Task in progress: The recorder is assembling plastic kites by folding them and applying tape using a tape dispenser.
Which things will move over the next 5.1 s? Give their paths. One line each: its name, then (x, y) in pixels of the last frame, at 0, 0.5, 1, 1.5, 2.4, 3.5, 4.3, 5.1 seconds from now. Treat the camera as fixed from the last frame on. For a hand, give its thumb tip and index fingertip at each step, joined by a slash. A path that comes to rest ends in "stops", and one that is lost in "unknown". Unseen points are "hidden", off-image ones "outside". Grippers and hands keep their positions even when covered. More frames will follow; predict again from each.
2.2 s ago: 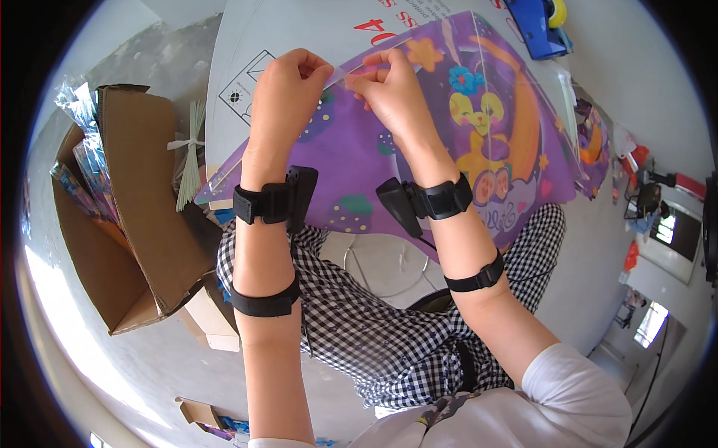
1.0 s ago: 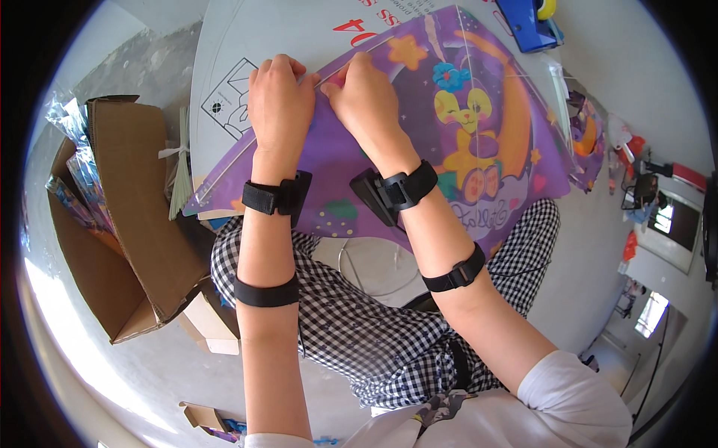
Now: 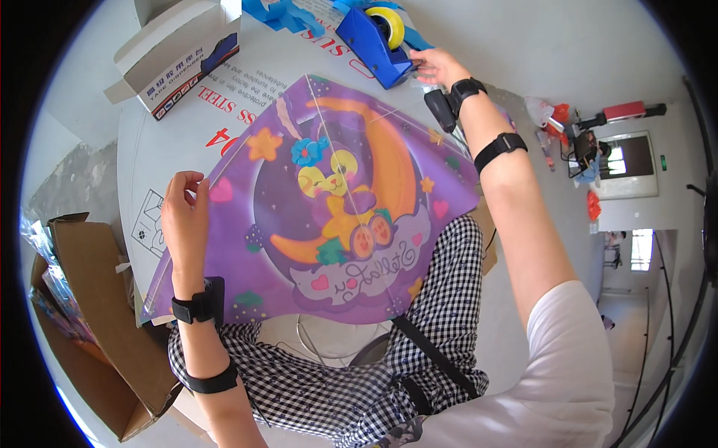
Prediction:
purple cartoon kite: (331, 207) (330, 208) (329, 206) (324, 209) (292, 227) (301, 218) (305, 218) (308, 219)
clear tape strip: hidden hidden (411, 66) (424, 86) (198, 227) (191, 221) (189, 223) hidden
left hand: (203, 184)/(198, 180) (202, 186)/(201, 184) (202, 187)/(201, 185) (177, 197)/(175, 194) (193, 220)/(194, 216) (181, 219)/(180, 216) (185, 216)/(169, 212) (185, 221)/(169, 216)
right hand: (404, 51)/(409, 57) (422, 60)/(419, 59) (423, 68)/(421, 68) (416, 84)/(416, 92) (202, 232)/(203, 216) (199, 225)/(208, 229) (199, 229)/(208, 226) (200, 229)/(211, 217)

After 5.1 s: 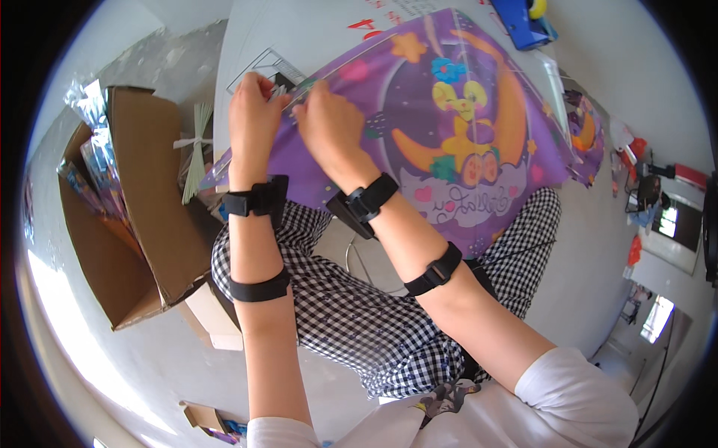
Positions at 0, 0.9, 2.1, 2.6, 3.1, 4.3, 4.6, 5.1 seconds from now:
purple cartoon kite: (432, 132) (440, 129) (421, 124) (425, 123) (421, 121) (409, 119) stops
clear tape strip: hidden hidden hidden (525, 31) (515, 27) (534, 101) (531, 112) (524, 106)
left hand: (284, 100)/(267, 90) (375, 124)/(378, 88) (444, 136)/(433, 108) (447, 136)/(437, 108) (445, 135)/(436, 106) (534, 98)/(526, 95) (534, 109)/(529, 107) (523, 109)/(512, 104)
right hand: (302, 110)/(318, 101) (498, 89)/(491, 76) (520, 11)/(515, 17) (529, 32)/(521, 38) (518, 30)/(512, 35) (549, 109)/(534, 96) (538, 115)/(527, 108) (528, 106)/(527, 107)

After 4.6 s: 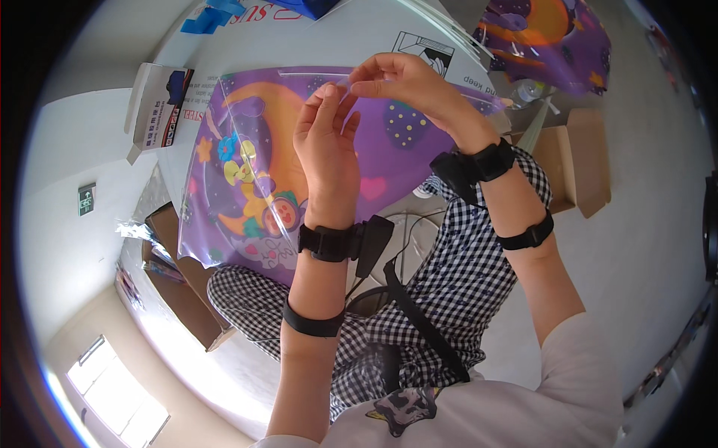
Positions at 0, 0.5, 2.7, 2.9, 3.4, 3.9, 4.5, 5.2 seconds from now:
clear tape strip: (346, 86) (368, 69) hidden hidden hidden hidden hidden hidden
left hand: (329, 90)/(333, 87) (357, 80)/(349, 82) (342, 83)/(323, 87) (337, 101)/(308, 85) (357, 107)/(325, 89) (357, 106)/(328, 89) unknown
right hand: (363, 78)/(357, 77) (375, 64)/(382, 62) (369, 43)/(382, 39) (371, 25)/(381, 18) outside outside outside outside

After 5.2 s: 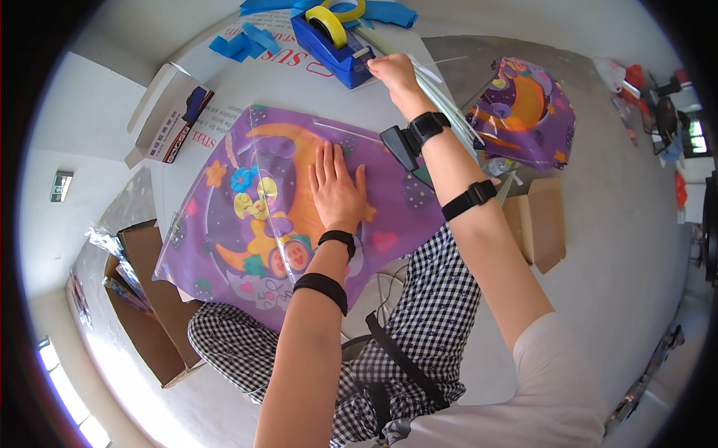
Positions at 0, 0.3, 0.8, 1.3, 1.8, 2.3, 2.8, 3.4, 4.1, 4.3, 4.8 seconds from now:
clear tape strip: hidden hidden hidden hidden (364, 69) (357, 135) (364, 165) (377, 150) (403, 148) (400, 145) (386, 84)
left hand: (359, 166)/(336, 146) (359, 165)/(335, 144) (360, 165)/(336, 145) (361, 165)/(337, 146) (359, 168)/(337, 145) (344, 157)/(328, 140) (362, 167)/(360, 166) (371, 161)/(368, 156) (398, 158)/(394, 159) (396, 156)/(389, 155) (376, 86)/(370, 90)
right hand: (366, 60)/(369, 67) (367, 64)/(367, 70) (369, 59)/(369, 65) (366, 63)/(366, 70) (364, 73)/(361, 76) (374, 140)/(365, 137) (385, 168)/(373, 162) (389, 142)/(383, 143) (411, 140)/(405, 132) (410, 137)/(404, 128) (393, 79)/(396, 72)

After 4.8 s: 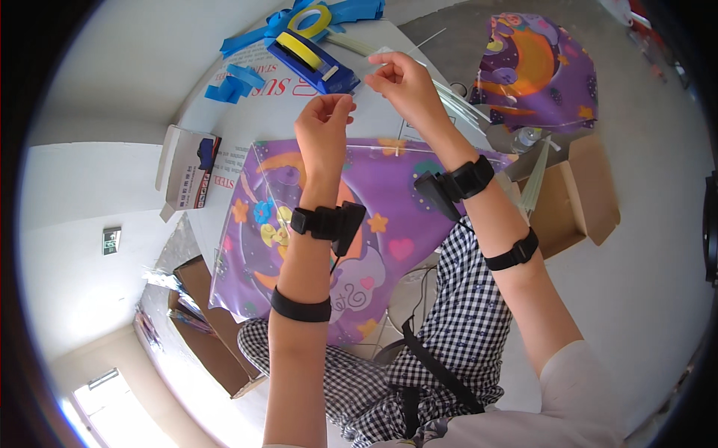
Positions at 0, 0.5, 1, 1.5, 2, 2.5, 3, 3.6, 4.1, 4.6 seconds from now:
clear tape strip: hidden hidden hidden hidden hidden hidden hidden (322, 90) (416, 72) (431, 89)
left hand: (349, 96)/(348, 101) (331, 82)/(325, 83) (334, 68)/(330, 68) (331, 63)/(326, 66) (326, 70)/(320, 68) (330, 69)/(320, 71) (327, 70)/(320, 71) (305, 61)/(302, 63) (336, 127)/(332, 118) (368, 110)/(367, 105)
right hand: (366, 82)/(369, 73) (350, 81)/(355, 75) (340, 80)/(343, 83) (337, 77)/(338, 83) (335, 78)/(337, 85) (331, 79)/(334, 84) (330, 78)/(333, 84) (326, 97)/(328, 101) (427, 83)/(425, 78) (429, 96)/(433, 90)

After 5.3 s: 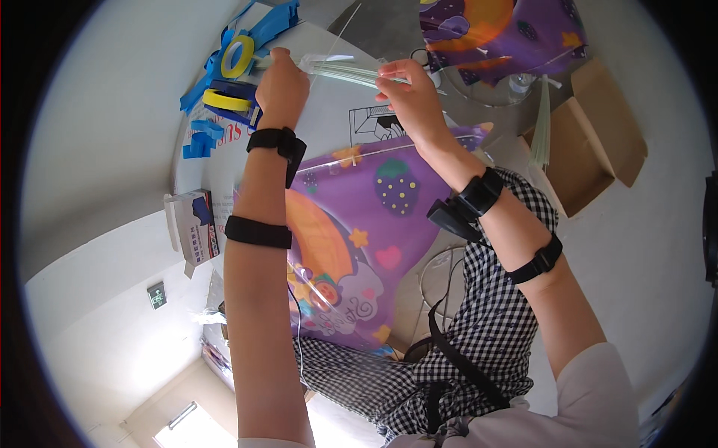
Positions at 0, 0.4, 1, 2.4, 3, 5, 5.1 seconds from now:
clear tape strip: (378, 69) (369, 71) (350, 78) (368, 155) (373, 140) stops
left hand: (298, 73)/(286, 59) (293, 76)/(291, 73) (283, 70)/(272, 56) (370, 171)/(348, 166) (378, 150)/(351, 160) stops
right hand: (380, 81)/(384, 71) (371, 80)/(374, 71) (355, 87)/(353, 78) (363, 149)/(367, 145) (376, 134)/(381, 127) (378, 127)/(388, 118) (377, 127)/(387, 118)

